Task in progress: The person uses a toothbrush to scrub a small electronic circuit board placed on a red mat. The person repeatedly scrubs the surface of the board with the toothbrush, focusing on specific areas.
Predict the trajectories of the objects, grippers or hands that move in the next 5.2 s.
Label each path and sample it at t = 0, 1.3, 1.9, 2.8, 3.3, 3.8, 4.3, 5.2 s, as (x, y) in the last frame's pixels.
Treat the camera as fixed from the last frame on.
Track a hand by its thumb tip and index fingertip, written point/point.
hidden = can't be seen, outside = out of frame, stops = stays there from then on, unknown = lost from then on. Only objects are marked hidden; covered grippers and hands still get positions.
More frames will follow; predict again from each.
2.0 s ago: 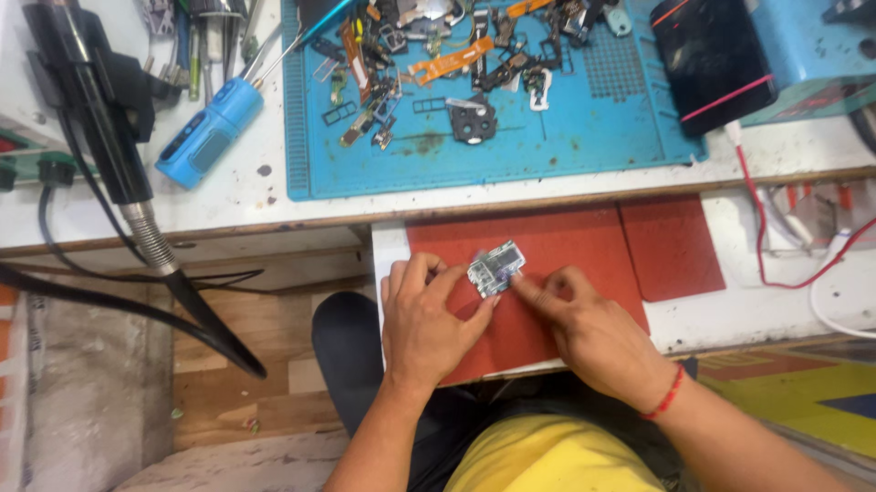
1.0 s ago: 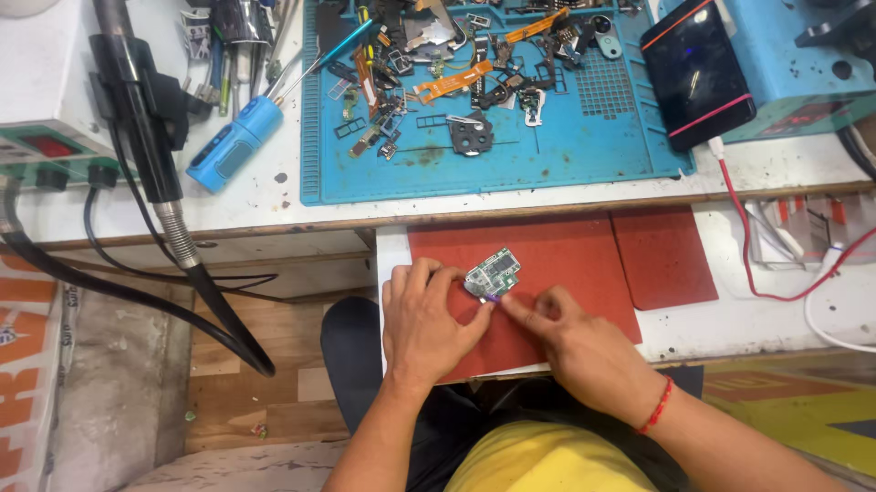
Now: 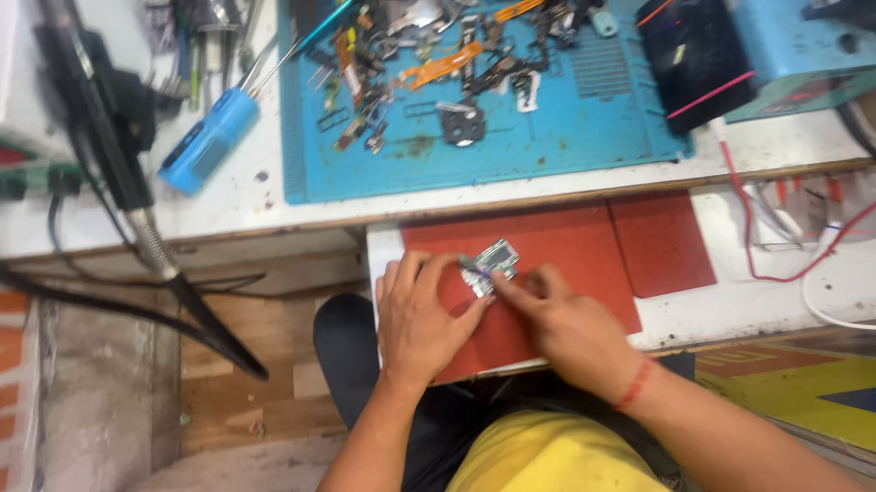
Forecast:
purple and green toothbrush: (486, 273) (489, 288) (500, 280) (494, 291) (492, 274) (510, 277) (511, 253) (502, 248)
right hand: (546, 316)/(499, 274) (540, 328)/(500, 289) (550, 309)/(507, 281) (554, 326)/(505, 287) (545, 310)/(510, 274) (563, 316)/(520, 271) (562, 297)/(526, 250) (561, 301)/(515, 249)

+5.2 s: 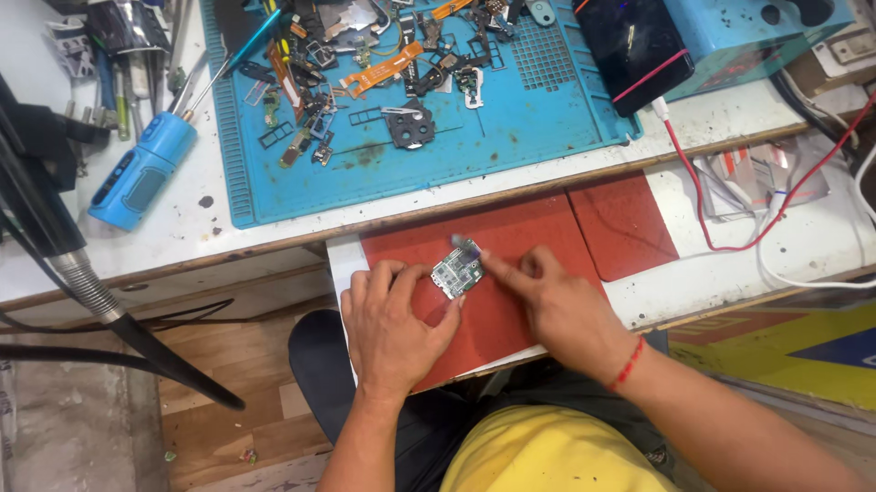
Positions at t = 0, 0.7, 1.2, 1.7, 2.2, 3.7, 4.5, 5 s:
purple and green toothbrush: (475, 251) (451, 272) (480, 288) (492, 275) (491, 294) (480, 299) (477, 279) (480, 285)
small circuit board: (458, 269) (465, 269) (457, 271) (465, 289) (465, 290) (468, 285) (458, 292) (462, 288)
left hand: (458, 305)/(431, 276) (466, 305)/(432, 271) (451, 301)/(431, 271) (448, 319)/(435, 280) (455, 318)/(426, 282) (466, 319)/(432, 290) stops
right hand: (539, 299)/(489, 251) (513, 313)/(465, 271) (553, 327)/(488, 282) (560, 309)/(504, 269) (559, 334)/(501, 290) (548, 331)/(491, 293) (520, 307)/(484, 278) (528, 317)/(482, 283)

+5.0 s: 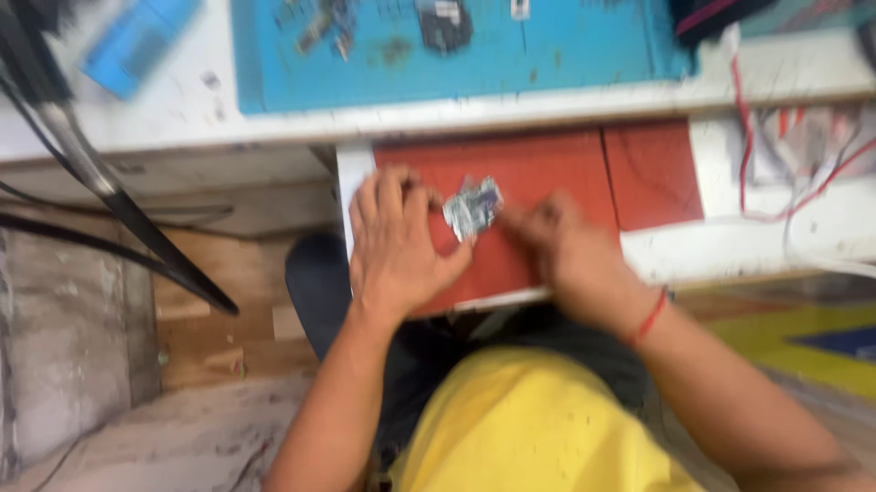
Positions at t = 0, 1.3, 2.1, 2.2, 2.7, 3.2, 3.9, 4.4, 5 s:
purple and green toothbrush: (494, 206) (502, 203) (503, 229) (505, 233) (512, 206) (504, 192) (454, 198) (508, 213) (493, 204)
small circuit board: (474, 208) (481, 212) (483, 211) (481, 212) (484, 209) (480, 208) (473, 184) (485, 212) (478, 203)
left hand: (469, 242)/(436, 206) (481, 245)/(442, 216) (481, 241)/(444, 209) (480, 245)/(449, 215) (480, 245)/(452, 218) (478, 245)/(447, 205) (471, 244)/(456, 227) (485, 245)/(451, 204) (475, 239)/(447, 207)
right hand: (538, 246)/(497, 204) (554, 247)/(513, 200) (559, 274)/(508, 225) (561, 273)/(513, 224) (569, 254)/(524, 200) (554, 232)/(515, 185) (518, 241)/(474, 196) (556, 259)/(512, 201) (548, 254)/(502, 195)

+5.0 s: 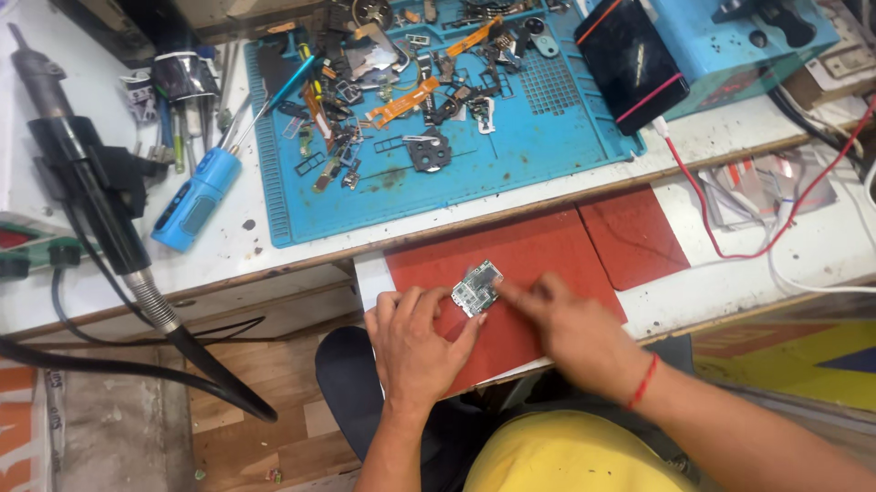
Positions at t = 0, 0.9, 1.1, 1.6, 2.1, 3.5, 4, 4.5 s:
purple and green toothbrush: (491, 286) (474, 286) (496, 315) (470, 307) (497, 294) (494, 340) (461, 291) (490, 305)
left hand: (480, 321)/(451, 296) (477, 325)/(445, 288) (481, 326)/(442, 287) (479, 322)/(451, 286) (485, 320)/(455, 291) (487, 353)/(509, 346) (451, 341)/(450, 303) (460, 353)/(465, 312)
right hand: (549, 324)/(497, 277) (531, 322)/(482, 283) (563, 349)/(501, 306) (536, 338)/(478, 298) (555, 323)/(501, 283) (506, 319)/(488, 313) (498, 304)/(493, 259) (511, 295)/(491, 263)

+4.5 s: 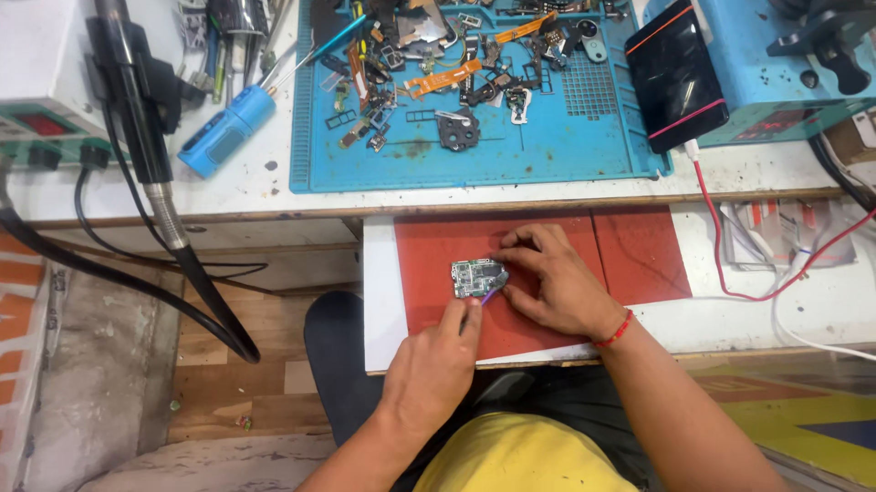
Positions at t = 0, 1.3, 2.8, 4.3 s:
purple and green toothbrush: (486, 297) (456, 283) (460, 295) (443, 283)
left hand: (447, 337)/(460, 298) (442, 331)/(450, 293) (435, 342)/(443, 299) (432, 314)/(440, 294)

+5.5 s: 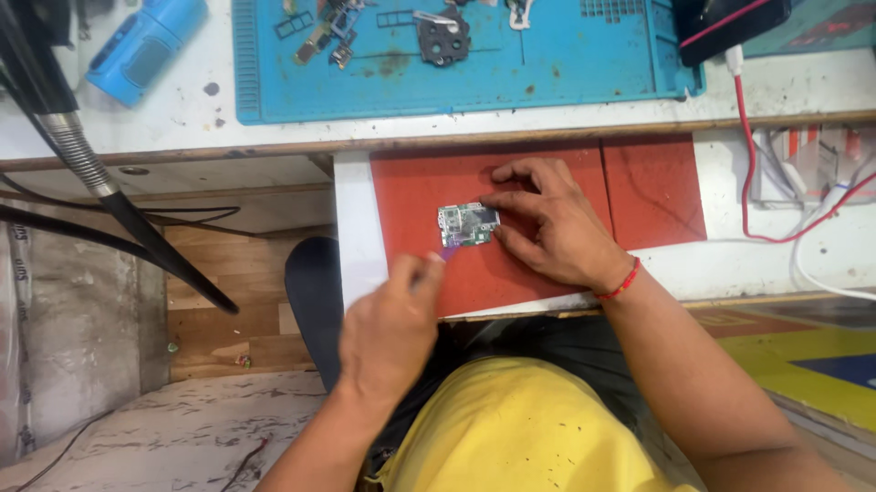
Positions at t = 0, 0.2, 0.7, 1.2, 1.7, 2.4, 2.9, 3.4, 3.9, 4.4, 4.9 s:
purple and green toothbrush: (448, 251) (456, 255) (425, 228) (437, 246) (451, 251) (443, 246) (439, 239) (438, 240) (444, 249) (455, 254) (430, 232)
left hand: (427, 289)/(439, 258) (433, 286)/(444, 260) (412, 278)/(425, 249) (423, 282)/(427, 258) (416, 281)/(429, 252) (418, 282)/(428, 252) (413, 281)/(428, 248) (420, 290)/(430, 257) (424, 279)/(431, 254) (431, 283)/(438, 260) (422, 276)/(428, 256)
right hand: (501, 231)/(485, 197) (502, 232)/(487, 196) (502, 233)/(485, 198) (498, 231)/(486, 201) (497, 230)/(484, 198) (499, 226)/(484, 192) (501, 212)/(487, 181) (502, 230)/(489, 199) stops

